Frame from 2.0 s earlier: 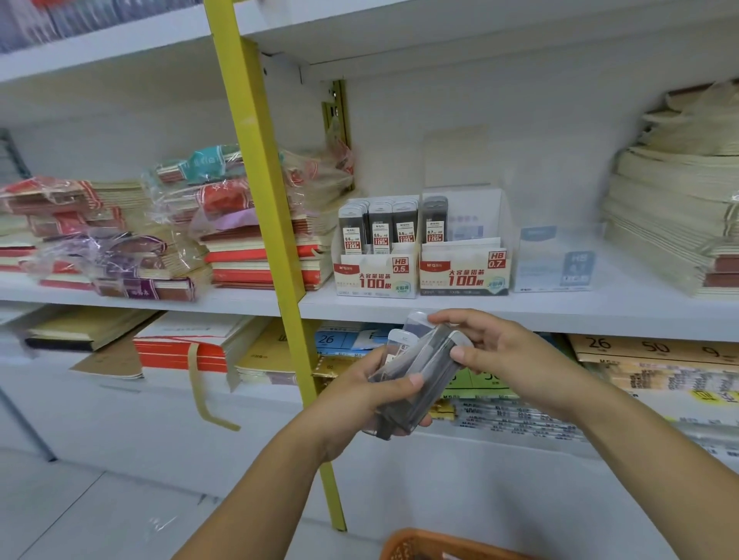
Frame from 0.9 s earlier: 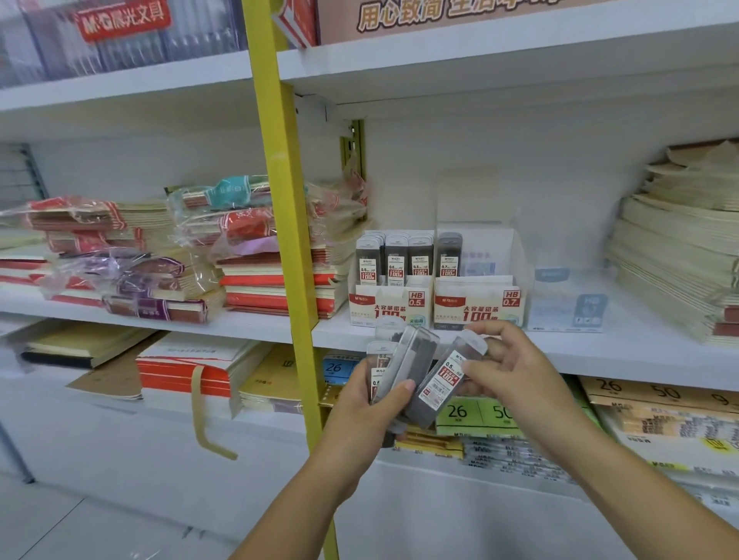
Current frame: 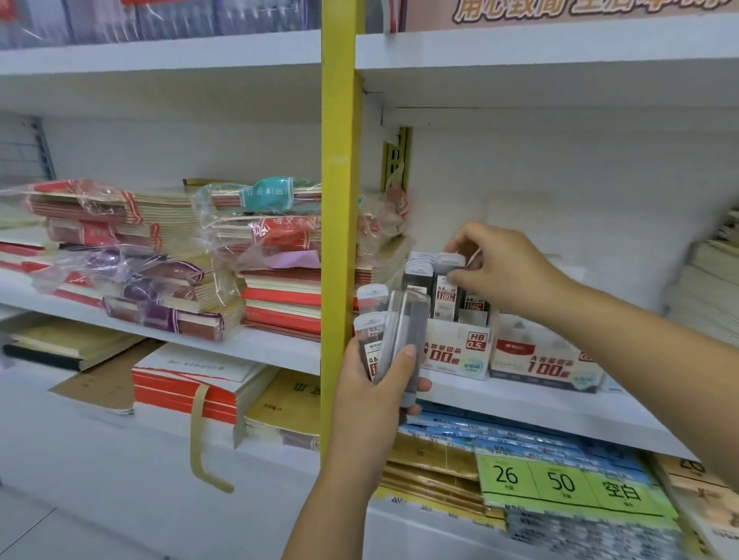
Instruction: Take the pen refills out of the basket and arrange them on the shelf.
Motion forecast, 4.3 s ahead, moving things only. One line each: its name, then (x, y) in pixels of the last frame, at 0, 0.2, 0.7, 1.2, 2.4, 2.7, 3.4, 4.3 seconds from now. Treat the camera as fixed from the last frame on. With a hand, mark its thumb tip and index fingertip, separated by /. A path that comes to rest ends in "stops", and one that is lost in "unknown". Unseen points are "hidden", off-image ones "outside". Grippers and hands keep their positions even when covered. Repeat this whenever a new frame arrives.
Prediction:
pencil lead refill case: (413, 344) (412, 344) (447, 346) (479, 364) (541, 258) (518, 279) (517, 292) (528, 293)
pencil lead refill case: (393, 335) (392, 334) (438, 350) (438, 355) (465, 335) (468, 336) (482, 343) (520, 369)
pencil lead refill case: (373, 349) (370, 351) (409, 355) (391, 356) (422, 341) (424, 342) (436, 344) (439, 354)
pencil lead refill case: (373, 300) (370, 302) (413, 303) (383, 305) (417, 292) (420, 292) (434, 293) (434, 295)
left hand: (409, 340)/(400, 329) (406, 339)/(395, 328) (440, 342)/(433, 331) (420, 342)/(414, 332) (449, 326)/(446, 317) (451, 326)/(450, 318) (468, 332)/(464, 323) (494, 374)/(473, 337)
right hand: (446, 274)/(445, 255) (452, 269)/(449, 250) (453, 311)/(442, 303) (495, 354)/(493, 319) (542, 252)/(551, 217) (517, 273)/(512, 246) (523, 272)/(506, 258) (528, 395)/(520, 356)

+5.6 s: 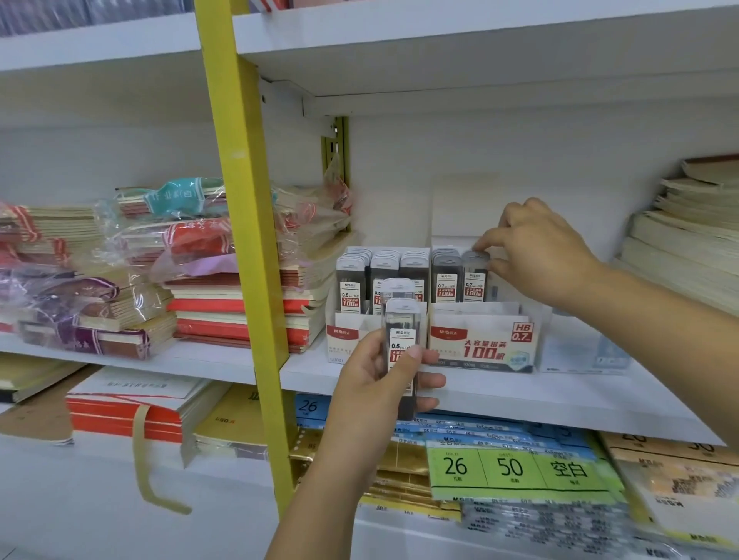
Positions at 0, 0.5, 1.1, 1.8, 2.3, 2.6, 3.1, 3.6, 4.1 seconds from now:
pencil lead refill case: (402, 349) (441, 344) (398, 272) hidden hidden hidden hidden hidden hidden
pencil lead refill case: (398, 291) (414, 334) (329, 336) (358, 335) (382, 285) (382, 291) hidden hidden hidden
left hand: (413, 343)/(419, 327) (440, 360)/(439, 338) (331, 335)/(345, 326) (358, 337)/(373, 331) (365, 349)/(334, 300) (361, 351)/(337, 303) outside outside outside
right hand: (481, 254)/(474, 236) (448, 313)/(448, 306) (407, 245)/(411, 231) (354, 295)/(341, 282) (381, 264)/(376, 250) (380, 265)/(380, 250) outside outside outside

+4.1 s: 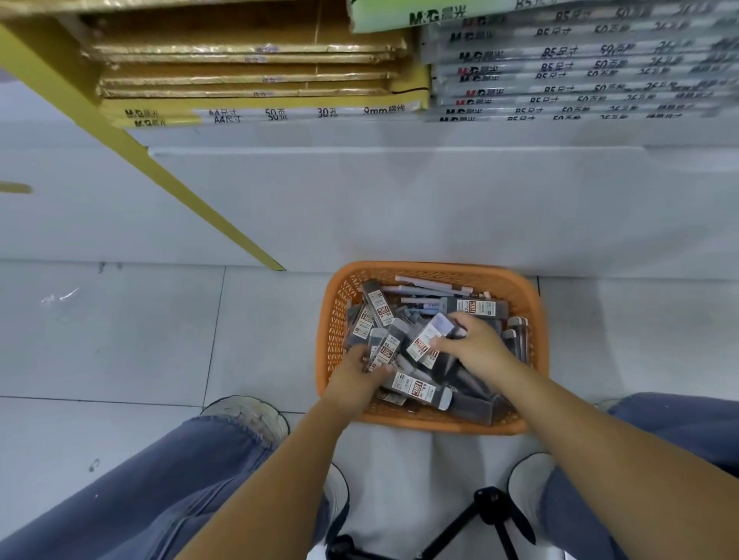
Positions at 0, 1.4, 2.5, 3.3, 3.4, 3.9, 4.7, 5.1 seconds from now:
pencil lead refill case: hidden (695, 261) outside hidden hidden hidden hidden hidden

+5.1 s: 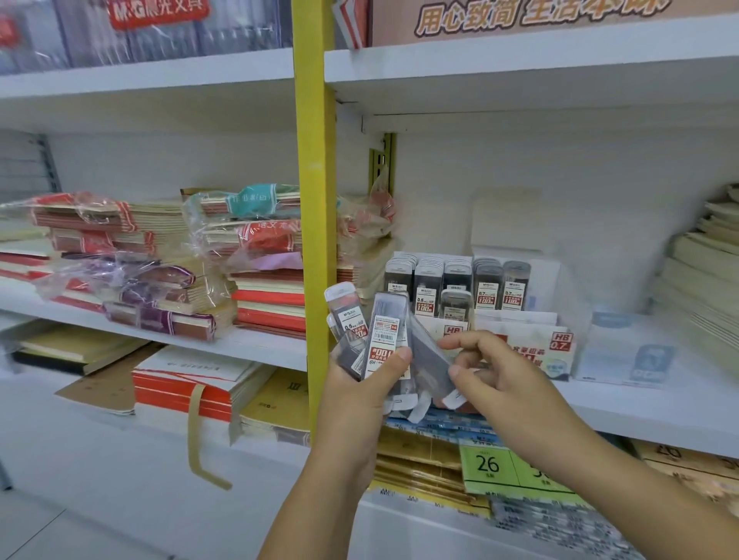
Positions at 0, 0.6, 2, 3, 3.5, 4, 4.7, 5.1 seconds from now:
pencil lead refill case: (432, 364) (434, 341) (450, 291) hidden hidden hidden hidden hidden
pencil lead refill case: (404, 387) (386, 375) (403, 355) (446, 380) (466, 264) (459, 282) (456, 293) hidden
pencil lead refill case: (385, 339) (369, 335) (384, 333) (386, 346) (361, 332) (372, 334) (374, 335) (398, 342)
pencil lead refill case: (350, 320) (336, 314) (353, 310) (360, 318) (330, 313) (344, 312) (347, 312) (373, 315)
pencil lead refill case: hidden hidden (351, 354) (371, 389) (356, 375) (364, 381) (362, 384) (378, 388)
left hand: (413, 355)/(387, 325) (389, 343)/(363, 319) (414, 347)/(385, 319) (402, 359)/(383, 335) (378, 334)/(356, 319) (389, 340)/(371, 326) (391, 341)/(375, 332) (420, 355)/(399, 337)
right hand: (443, 366)/(433, 346) (475, 342)/(455, 339) (439, 277)/(427, 268) (454, 389)/(439, 354) (462, 268)/(480, 221) (455, 272)/(468, 254) (457, 269)/(452, 254) (425, 314)/(417, 278)

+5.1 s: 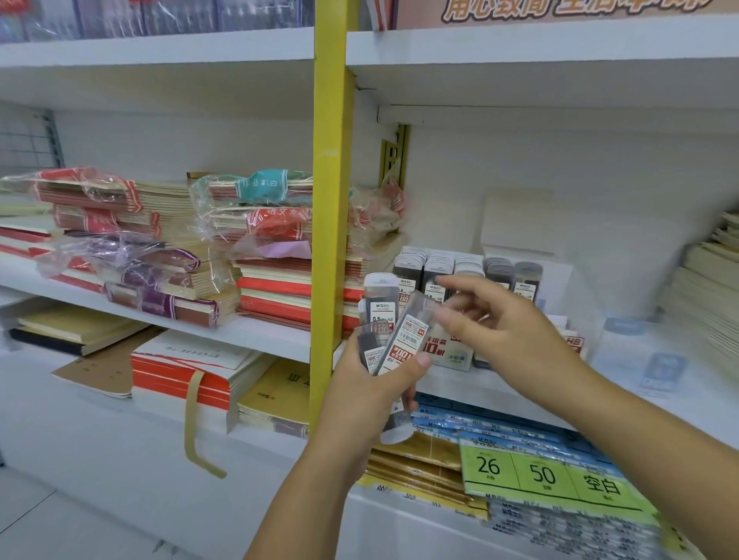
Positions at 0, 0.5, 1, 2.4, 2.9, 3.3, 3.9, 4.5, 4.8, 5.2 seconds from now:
pencil lead refill case: (406, 338) (449, 361) (485, 343) hidden hidden hidden hidden hidden hidden hidden
pencil lead refill case: (382, 309) (379, 317) (402, 314) (455, 328) (483, 263) (466, 296) stops
pencil lead refill case: (383, 384) (379, 390) (394, 380) (398, 380) (387, 374) (389, 374) (471, 389) (513, 402) (507, 376) (413, 275)
pencil lead refill case: hidden hidden hidden (398, 311) (379, 308) (384, 308) (457, 364) (443, 367) (424, 359) (350, 342)
left hand: (428, 352)/(407, 334) (420, 363)/(410, 345) (423, 327)/(422, 346) (422, 348)/(421, 324) (405, 336)/(405, 323) (409, 339)/(407, 326) (501, 389)/(489, 364) (470, 366)/(471, 353) (433, 347)/(447, 337) (352, 333)/(364, 315)
right hand: (437, 311)/(429, 274) (467, 359)/(475, 328) (470, 344)/(480, 265) (484, 300)/(487, 287) (497, 250)/(492, 227) (474, 273)/(466, 260) (495, 355)/(488, 358) (524, 398)/(532, 391) (493, 383)/(496, 304) (420, 265)/(429, 230)

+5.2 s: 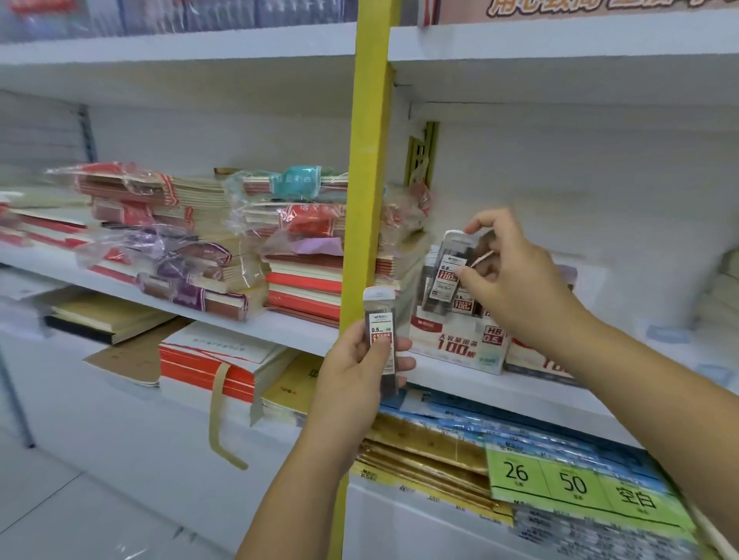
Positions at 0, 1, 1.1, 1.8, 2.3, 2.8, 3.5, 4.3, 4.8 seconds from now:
pencil lead refill case: (447, 274) (432, 291) (432, 291) hidden hidden hidden hidden hidden hidden
pencil lead refill case: (381, 339) (427, 348) (439, 332) (432, 295) (423, 283) stops
left hand: (381, 330)/(394, 313) (424, 352)/(430, 335) (422, 357)/(429, 342) (434, 354)/(420, 307) (443, 458)/(455, 432) outside outside outside outside
right hand: (453, 264)/(466, 229) (439, 304)/(434, 284) (457, 293)/(458, 273) (434, 270)/(434, 252) (534, 435)/(517, 430) outside outside outside outside

